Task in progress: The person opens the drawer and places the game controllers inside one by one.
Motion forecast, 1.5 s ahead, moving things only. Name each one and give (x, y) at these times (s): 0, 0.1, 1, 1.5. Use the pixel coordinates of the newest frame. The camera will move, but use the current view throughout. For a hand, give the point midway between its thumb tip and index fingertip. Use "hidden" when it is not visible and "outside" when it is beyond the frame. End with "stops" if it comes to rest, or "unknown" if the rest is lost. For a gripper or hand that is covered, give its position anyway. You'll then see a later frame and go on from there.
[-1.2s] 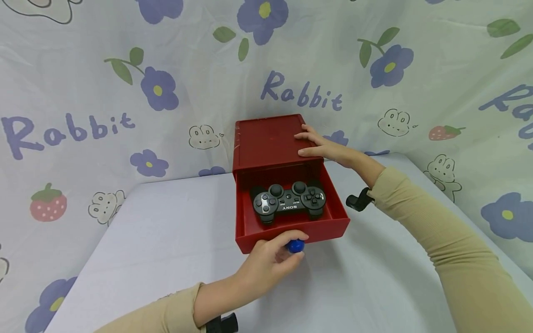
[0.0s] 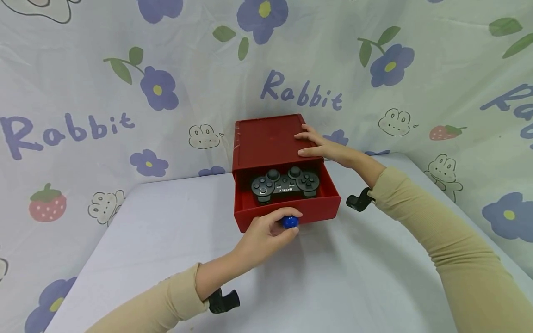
red drawer with blue knob: (287, 205) (287, 205) (282, 180) (279, 177)
left hand: (291, 225) (291, 223) (284, 196) (281, 187)

